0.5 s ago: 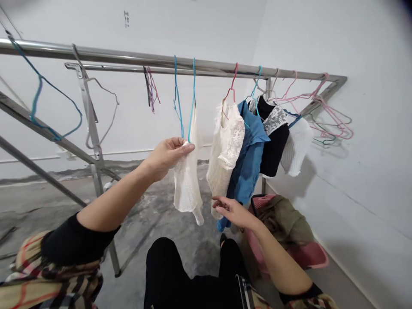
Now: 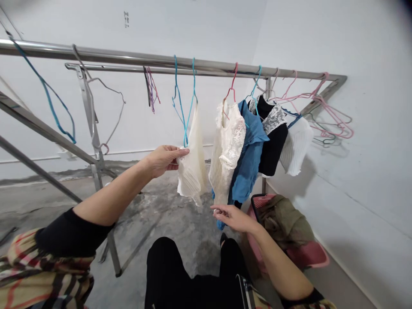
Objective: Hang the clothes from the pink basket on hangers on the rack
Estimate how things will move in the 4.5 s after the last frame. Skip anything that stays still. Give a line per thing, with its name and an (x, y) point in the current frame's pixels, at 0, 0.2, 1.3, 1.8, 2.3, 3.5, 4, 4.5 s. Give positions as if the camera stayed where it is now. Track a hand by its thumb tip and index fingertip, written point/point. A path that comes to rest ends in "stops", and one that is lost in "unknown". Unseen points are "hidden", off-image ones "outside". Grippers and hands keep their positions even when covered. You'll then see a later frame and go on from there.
plain white top: (192, 167) (189, 166) (210, 234) (324, 199) (294, 227) (309, 225) hidden hidden
cream lace top: (227, 150) (227, 150) (227, 150) (231, 157) (232, 155) (236, 225) (296, 206) (297, 207)
left hand: (192, 151)/(186, 156) (190, 152)/(183, 156) (228, 205)/(220, 203) (253, 124)/(236, 106) (248, 122)/(239, 123) (264, 201)/(251, 202) (220, 220)/(217, 208) (222, 203)/(222, 196)
right hand: (215, 216)/(209, 209) (215, 218)/(209, 211) (205, 222)/(204, 200) (337, 193)/(333, 183) (280, 197)/(282, 190) unknown

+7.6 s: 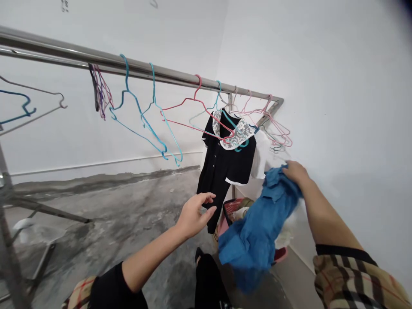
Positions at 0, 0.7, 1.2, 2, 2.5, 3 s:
left hand: (213, 207)/(215, 198) (236, 159)/(239, 149) (260, 145)/(262, 133) (247, 137)/(241, 137) (241, 154)/(237, 154) (227, 148)/(226, 149)

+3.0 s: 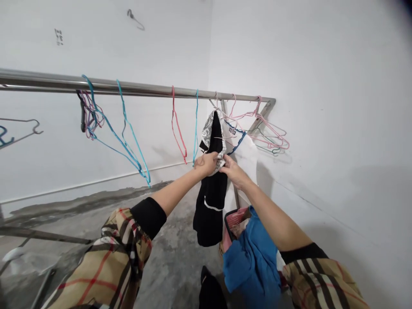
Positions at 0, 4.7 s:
black top with lace collar: (211, 185) (253, 245)
dark blue hanger: (4, 135) outside
left hand: (216, 159)/(215, 159) outside

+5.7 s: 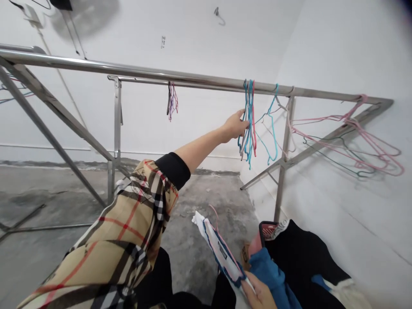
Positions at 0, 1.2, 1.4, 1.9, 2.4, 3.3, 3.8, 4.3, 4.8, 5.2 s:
white top with blue trim: (219, 251) (183, 233) (187, 226) (188, 255) (181, 263) (205, 281) (203, 288) (206, 271) (203, 286) (209, 287)
light pink hanger: (219, 233) (183, 208) (186, 213) (180, 223) (209, 264) (235, 264) (236, 254) (250, 249) (241, 271) (250, 275)
blue hanger: (248, 127) (231, 136) (231, 136) (231, 136) (231, 136) hidden hidden hidden hidden hidden
light blue hanger: (250, 133) (219, 156) (219, 156) (219, 156) (219, 156) hidden hidden hidden hidden hidden
red hanger: (254, 127) (246, 142) (246, 142) (246, 142) (246, 142) hidden hidden hidden hidden hidden
left hand: (249, 120)/(244, 110) (159, 222)/(163, 215) (157, 226)/(162, 219) (158, 229)/(162, 224) (188, 260)/(194, 256) (199, 265)/(203, 256) (181, 268)/(188, 253) (180, 255)/(180, 249) (190, 252)/(188, 254) (192, 254)/(191, 256)
right hand: (242, 280)/(231, 269) (213, 219)/(232, 206) (227, 220)/(232, 205) (235, 246)/(231, 235) (199, 265)/(194, 264) (230, 279)/(229, 278) (230, 263)/(232, 268) (242, 263)/(249, 274) (240, 293)/(246, 302) (248, 298)/(255, 308)

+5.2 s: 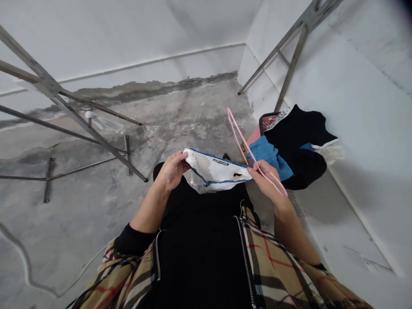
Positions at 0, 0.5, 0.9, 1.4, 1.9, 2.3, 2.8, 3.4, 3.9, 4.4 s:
white top with blue trim: (212, 172) (204, 170) (187, 163) (206, 179) (210, 171) (207, 169) (209, 168) (212, 166) (202, 166) (217, 166)
light pink hanger: (251, 154) (253, 167) (245, 181) (236, 169) (236, 145) (241, 145) (199, 143) (194, 146) (201, 145) (218, 144)
left hand: (189, 154)/(189, 156) (187, 151)/(187, 152) (188, 151)/(186, 150) (207, 168)/(209, 162) (198, 157)/(199, 150) (200, 158)/(201, 151) (168, 159)/(170, 153) (157, 160)/(161, 153) (165, 155)/(166, 151) (151, 148)/(154, 149)
right hand: (248, 169)/(255, 174) (259, 175)/(252, 178) (249, 182)/(243, 189) (227, 168)/(224, 176) (230, 167)/(232, 166) (218, 159)/(218, 157) (251, 153)/(248, 150) (267, 149)/(263, 144) (248, 160)/(244, 150) (263, 162)/(257, 161)

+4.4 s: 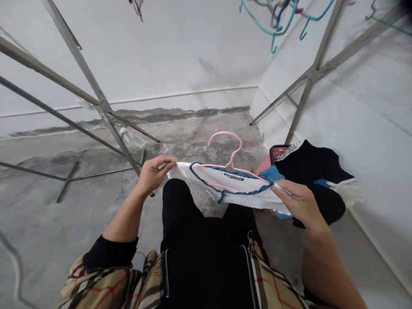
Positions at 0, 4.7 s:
black top with lace collar: (312, 174) (266, 186)
white top with blue trim: (229, 186) (117, 133)
left hand: (173, 162)/(175, 164) (232, 167)/(234, 163)
right hand: (273, 189)/(266, 187) (287, 167)/(284, 168)

